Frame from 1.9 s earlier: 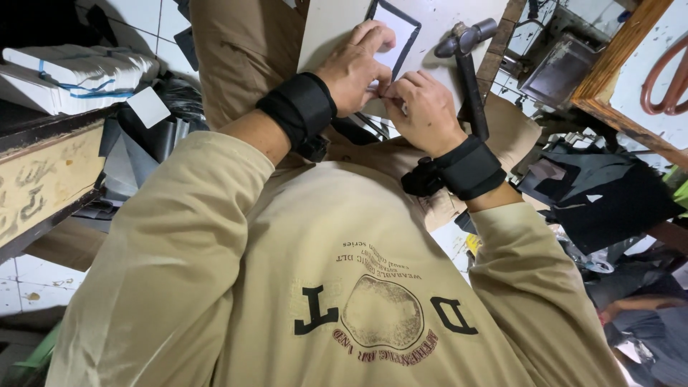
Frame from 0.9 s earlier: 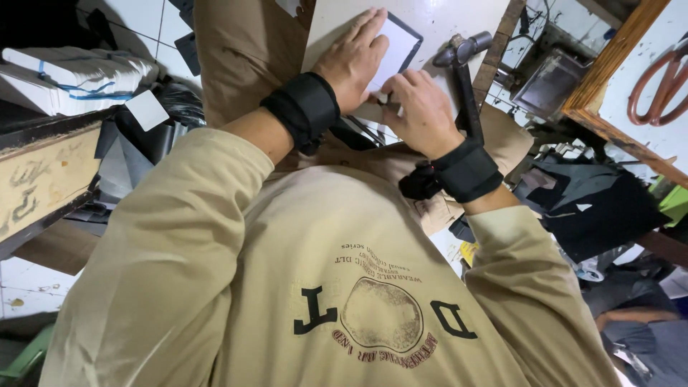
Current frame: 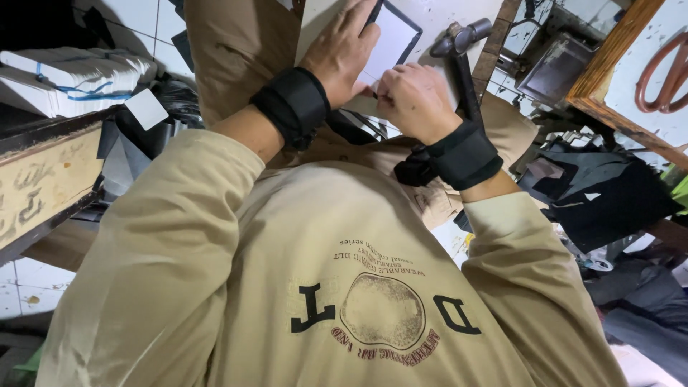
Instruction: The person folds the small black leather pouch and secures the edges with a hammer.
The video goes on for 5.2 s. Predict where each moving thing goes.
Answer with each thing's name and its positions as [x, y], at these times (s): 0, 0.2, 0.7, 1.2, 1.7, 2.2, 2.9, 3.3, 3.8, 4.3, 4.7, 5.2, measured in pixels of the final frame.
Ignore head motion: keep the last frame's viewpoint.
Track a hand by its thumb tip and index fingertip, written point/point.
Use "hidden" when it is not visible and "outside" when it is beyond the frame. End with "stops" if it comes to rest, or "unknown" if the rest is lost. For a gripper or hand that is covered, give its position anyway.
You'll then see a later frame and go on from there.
ball-peen hammer with black handle: [462, 63] [462, 63] [462, 63] [462, 63] [462, 63] [462, 63] [453, 58] [385, 105] [408, 95] [460, 83] [467, 64] [453, 38]
left hand: [367, 81]/[370, 36] [366, 77]/[376, 29] [366, 82]/[380, 36] [359, 79]/[382, 34] [369, 85]/[385, 31] [368, 85]/[385, 34] [369, 81]/[379, 34] [365, 70]/[373, 42] [365, 60]/[392, 23] [365, 51]/[402, 7] [360, 106]/[367, 85] [368, 75]/[382, 53]
right hand: [384, 99]/[386, 95] [382, 105]/[379, 95] [380, 103]/[376, 99] [382, 105]/[376, 95] [384, 99]/[374, 92] [387, 89]/[386, 72] [445, 73]/[455, 59] [385, 114]/[399, 103] [401, 103]/[417, 96] [444, 91]/[457, 90] [460, 76]/[457, 62] [447, 54]/[452, 28]

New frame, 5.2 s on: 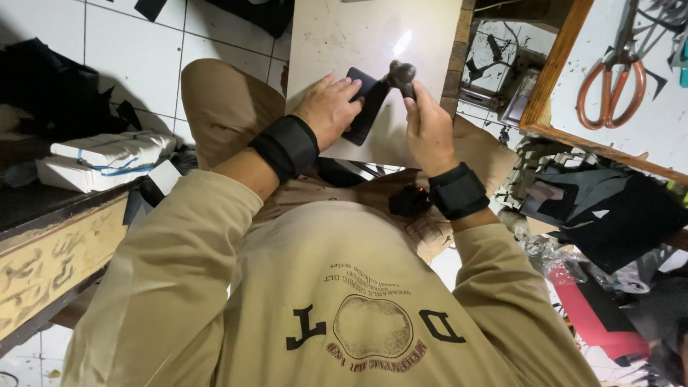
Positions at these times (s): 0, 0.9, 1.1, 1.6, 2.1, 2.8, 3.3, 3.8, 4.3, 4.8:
black leather pouch with white backing: [360, 105] [362, 98] [361, 97] [359, 98] [350, 106] [348, 99] [345, 97] [346, 91] [353, 96] [348, 130]
ball-peen hammer with black handle: [405, 86] [391, 120] [385, 125] [378, 132] [379, 139] [390, 93] [389, 104] [385, 120] [377, 131] [412, 106]
left hand: [346, 122]/[356, 103] [346, 120]/[359, 92] [345, 119]/[358, 91] [347, 107]/[353, 102] [349, 100]/[352, 56] [342, 107]/[347, 99] [343, 103]/[347, 96] [348, 112]/[351, 89] [347, 108]/[353, 74] [349, 136]/[339, 100]
right hand: [408, 98]/[410, 78] [387, 131]/[399, 126] [385, 135]/[398, 130] [380, 140]/[390, 133] [384, 149]/[394, 142] [388, 109]/[402, 104] [386, 116]/[399, 111] [383, 132]/[395, 127] [378, 142]/[390, 136] [404, 119]/[418, 115]

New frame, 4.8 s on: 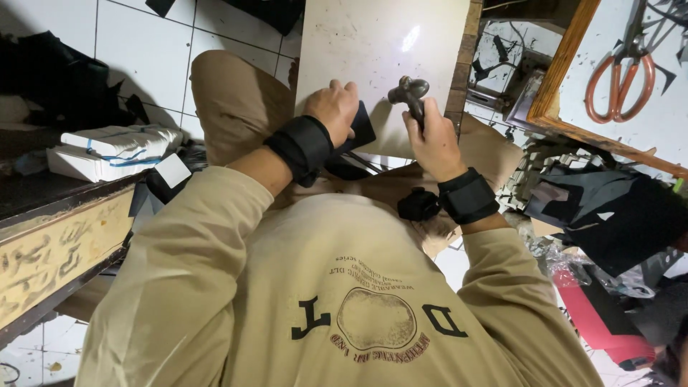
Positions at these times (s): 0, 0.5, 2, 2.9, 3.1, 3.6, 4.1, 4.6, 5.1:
black leather pouch with white backing: [349, 127] [348, 96] [349, 88] [349, 90] [351, 92] [357, 95] [354, 110] [357, 118] [155, 100]
ball-peen hammer with black handle: [414, 103] [404, 82] [382, 104] [369, 131] [365, 133] [344, 131] [409, 101] [422, 105] [426, 105]
left hand: [351, 133]/[341, 97] [344, 100]/[332, 74] [347, 98]/[352, 84] [340, 92]/[334, 102] [340, 90]/[336, 98] [344, 89]/[345, 92] [352, 107]/[353, 78] [347, 115]/[348, 75] [140, 86]/[114, 78]
right hand: [405, 116]/[419, 113] [396, 97]/[410, 94] [380, 118]/[392, 111] [373, 141]/[385, 136] [371, 142]/[381, 137] [350, 141]/[358, 134] [409, 116]/[415, 101] [423, 124]/[430, 104] [424, 125]/[432, 106]

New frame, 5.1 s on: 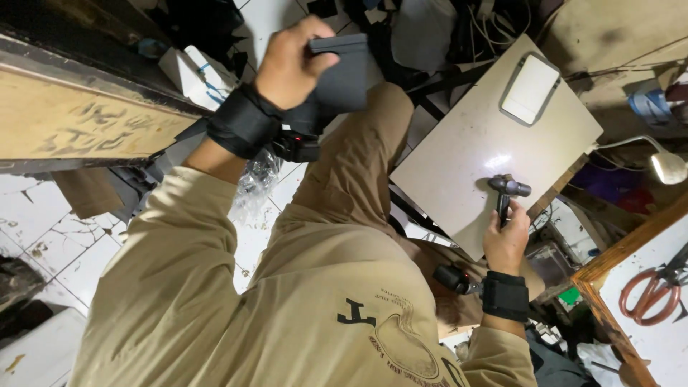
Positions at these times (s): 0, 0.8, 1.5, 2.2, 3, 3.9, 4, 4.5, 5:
black leather pouch with white backing: [530, 89] [530, 89] [530, 89] [530, 98] [485, 187] [467, 185] stops
ball-peen hammer with black handle: [504, 199] [507, 197] [526, 186] [534, 194] [556, 186] stops
left hand: [338, 56]/[328, 39] [319, 51]/[329, 27] [522, 85]/[544, 53] [538, 79]/[540, 66] [493, 168]/[491, 160] [467, 159]/[467, 148] [462, 168]/[466, 162] [450, 172]/[446, 171] [449, 173]/[447, 171]
right hand: [493, 213]/[509, 203] [494, 213]/[510, 204] [501, 205]/[512, 196] [506, 208]/[517, 200] [496, 174]/[499, 170] [482, 163]/[485, 158] [479, 162]/[483, 157] [479, 163]/[481, 157] [481, 173]/[488, 160]

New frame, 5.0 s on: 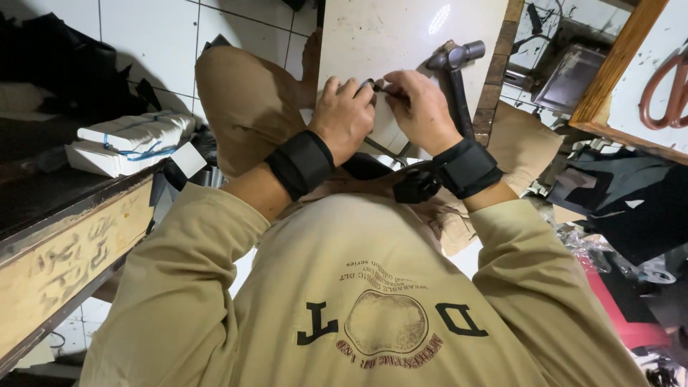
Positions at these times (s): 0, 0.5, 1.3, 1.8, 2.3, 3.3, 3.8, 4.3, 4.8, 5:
black leather pouch with white backing: [385, 124] [383, 121] [383, 124] [383, 125] [379, 125] [398, 119] [400, 86] [392, 72] stops
left hand: [361, 117]/[359, 116] [361, 116]/[363, 108] [364, 114]/[375, 88] [363, 110]/[373, 88] [359, 111]/[368, 87] [386, 124]/[391, 96] [388, 89]/[393, 71] [357, 55]/[357, 49] stops
right hand: [390, 98]/[386, 81] [393, 99]/[382, 87] [398, 109]/[388, 99] [406, 116]/[393, 104] [416, 127]/[401, 113] [436, 106]/[431, 96] [444, 82]/[450, 61] [430, 103]/[458, 51] [431, 98]/[445, 69] [430, 97]/[444, 67]

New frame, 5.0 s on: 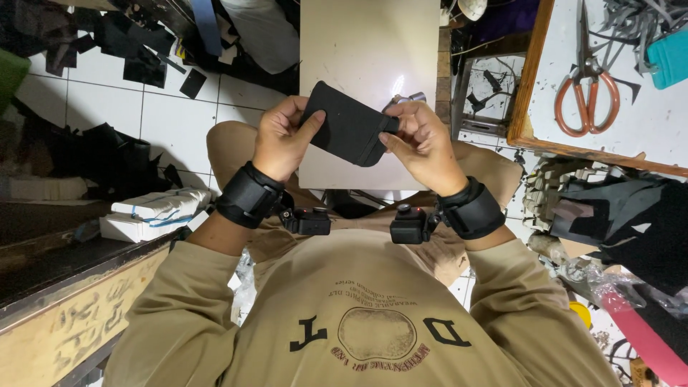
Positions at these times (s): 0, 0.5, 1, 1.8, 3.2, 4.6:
black leather pouch with white backing: [349, 125] [371, 124] [357, 164] [356, 167] [350, 164] [354, 170]
left hand: [321, 115]/[323, 112] [354, 118]/[354, 124] [360, 148]/[350, 141] [355, 174]/[348, 158] [350, 170]/[356, 138] [351, 161]/[337, 148]
right hand: [383, 138]/[387, 114] [377, 136]/[377, 116] [373, 142]/[370, 133] [359, 136]/[356, 132] [376, 154]/[364, 146] [355, 148]/[357, 144]

